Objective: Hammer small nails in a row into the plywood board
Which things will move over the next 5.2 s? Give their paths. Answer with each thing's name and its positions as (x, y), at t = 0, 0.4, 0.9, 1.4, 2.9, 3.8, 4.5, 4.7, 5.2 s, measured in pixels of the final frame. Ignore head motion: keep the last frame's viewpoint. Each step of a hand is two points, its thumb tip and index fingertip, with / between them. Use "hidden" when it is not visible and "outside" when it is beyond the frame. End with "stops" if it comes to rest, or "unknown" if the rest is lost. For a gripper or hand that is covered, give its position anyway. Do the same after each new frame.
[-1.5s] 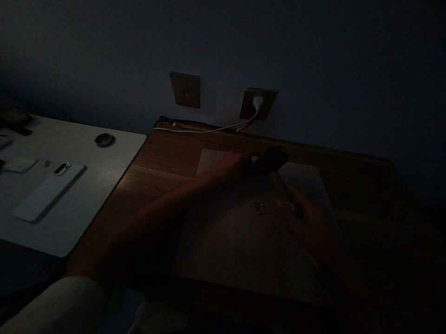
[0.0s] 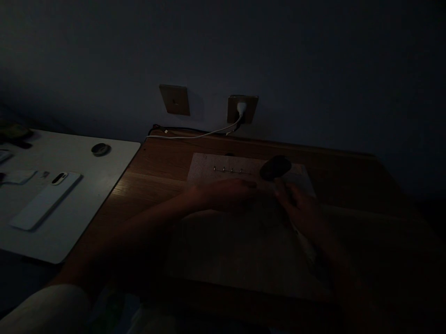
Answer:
mallet with black head and pale handle: (289, 204) (288, 203) (289, 204) (289, 197) (277, 197) (298, 197) stops
small nail: hidden (264, 205) (264, 205) (264, 205) (264, 205) hidden (269, 167) stops
left hand: (247, 202)/(258, 203) (245, 171)/(251, 171) (247, 172)/(252, 173) (247, 173)/(256, 164) (246, 173)/(255, 158) (268, 213)/(266, 214) (259, 174)/(267, 173) (258, 171)/(263, 173) (259, 172)/(263, 172)
right hand: (274, 190)/(274, 190) (276, 191)/(276, 187) (276, 191)/(276, 188) (277, 189)/(275, 179) (267, 193)/(266, 181) (290, 188)/(287, 184) stops

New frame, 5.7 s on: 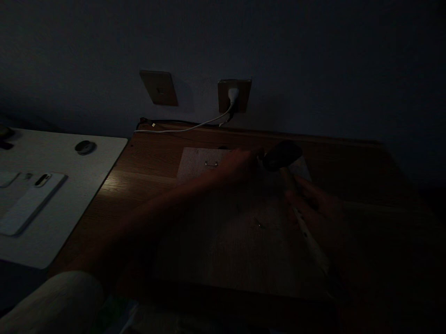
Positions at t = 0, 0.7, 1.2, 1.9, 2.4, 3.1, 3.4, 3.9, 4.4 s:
mallet with black head and pale handle: (293, 197) (291, 198) (305, 198) (316, 199) (313, 198) (310, 199) (313, 199) (325, 197) (334, 197)
small nail: (259, 224) (259, 224) (259, 224) (259, 224) (259, 224) (259, 224) (270, 204) (290, 168) (287, 165)
left hand: (253, 167)/(262, 158) (249, 174)/(258, 165) (246, 216)/(247, 218) (268, 167)/(273, 167) (264, 168)/(273, 157) (267, 175)/(285, 159) (260, 234)/(262, 236) (278, 178)/(287, 180) (279, 170)/(285, 167)
right hand: (283, 188)/(281, 175) (278, 190)/(279, 176) (292, 184)/(292, 172) (295, 180)/(293, 171) (297, 185)/(295, 172) (297, 186)/(294, 174) (298, 184)/(296, 174) (307, 178)/(306, 174) (310, 177)/(308, 182)

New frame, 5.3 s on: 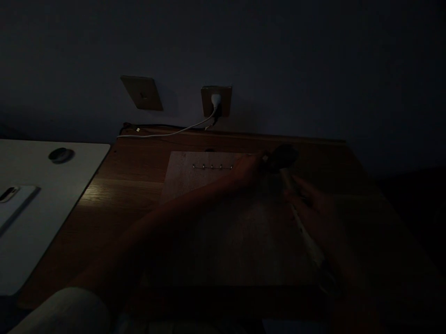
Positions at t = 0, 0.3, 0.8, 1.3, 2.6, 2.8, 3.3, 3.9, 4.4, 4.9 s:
mallet with black head and pale handle: (291, 197) (289, 197) (300, 213) (259, 224) (245, 210) stops
plywood board: (224, 213) (224, 213) (224, 213) (224, 213) (321, 212) (298, 208) (220, 203) stops
small nail: (194, 167) (194, 167) (194, 167) (194, 167) (194, 167) (194, 167) (194, 167) (194, 167) (194, 167) (188, 160)
small nail: (266, 161) (266, 160) (260, 160) (255, 161) (255, 161) (255, 161) (255, 161) (255, 161) hidden hidden
left hand: (264, 170)/(270, 154) (264, 169)/(270, 154) (265, 174)/(280, 160) (185, 212)/(198, 207) (270, 249)/(276, 233) (242, 248)/(248, 229) (150, 229)/(164, 207) (168, 190)/(173, 183) (189, 150)/(193, 146) (185, 160)/(187, 162)
right hand: (283, 188)/(282, 176) (282, 188)/(280, 176) (292, 197)/(301, 187) (259, 210)/(256, 211) (398, 228)/(403, 240) (377, 229)/(382, 234) (294, 225)/(294, 221) (282, 180)/(286, 176) (260, 142)/(260, 144) (258, 157)/(258, 163)

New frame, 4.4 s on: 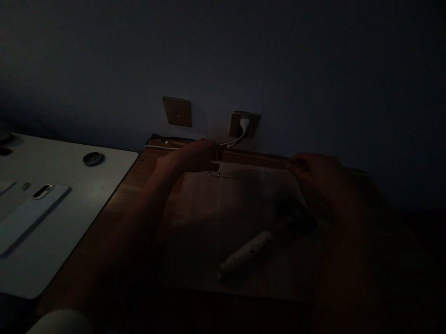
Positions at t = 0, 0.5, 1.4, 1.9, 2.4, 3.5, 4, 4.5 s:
left hand: (214, 166)/(218, 162) (207, 174)/(208, 176) (209, 161)/(213, 165) (219, 170)/(221, 175) (218, 172)/(221, 178) (215, 172)/(219, 179) (220, 171)/(223, 179) (222, 171)/(229, 171)
right hand: (284, 166)/(284, 167) (278, 179)/(279, 185) (272, 178)/(267, 178) (266, 179)/(262, 180) (264, 180)/(260, 182) (258, 177)/(247, 178) (259, 179)/(247, 180) (254, 177)/(242, 176)

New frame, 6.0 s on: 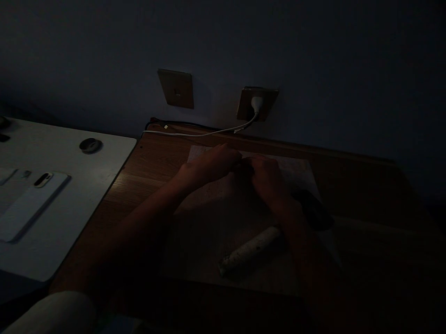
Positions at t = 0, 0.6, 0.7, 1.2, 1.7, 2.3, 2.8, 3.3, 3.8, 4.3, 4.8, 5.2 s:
left hand: (229, 161)/(233, 168) (230, 163)/(232, 169) (230, 162)/(233, 168) (228, 163)/(233, 169) (235, 164)/(237, 165) (226, 160)/(230, 166) (218, 168)/(223, 173) (219, 171)/(223, 173) (228, 172)/(231, 176) (234, 176)/(238, 180) (235, 176)/(235, 174) (234, 178)/(245, 163)
right hand: (247, 167)/(234, 168) (248, 167)/(234, 167) (248, 167)/(233, 167) (253, 168)/(236, 167) (254, 159)/(244, 156) (255, 159)/(249, 157) (255, 159)/(247, 157) (254, 160)/(247, 158) (255, 166)/(244, 165) (250, 179)/(237, 177) (249, 180)/(239, 175) (237, 181)/(236, 178)

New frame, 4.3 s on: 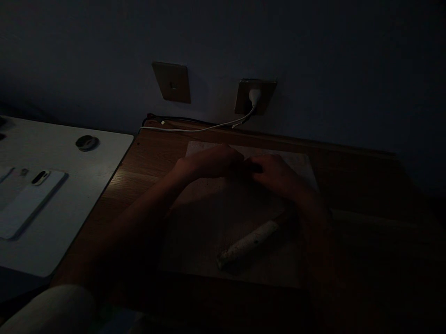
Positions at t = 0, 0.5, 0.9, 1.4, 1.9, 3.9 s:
left hand: (232, 171)/(236, 175) (233, 171)/(233, 169) (232, 172)/(243, 158) (230, 168)/(238, 159) (229, 174)/(235, 168) (147, 207)/(145, 198)
right hand: (248, 174)/(236, 172) (248, 174)/(237, 170) (235, 176)/(235, 173) (238, 177)/(232, 176) (250, 176)/(235, 173) (304, 239)/(299, 218)

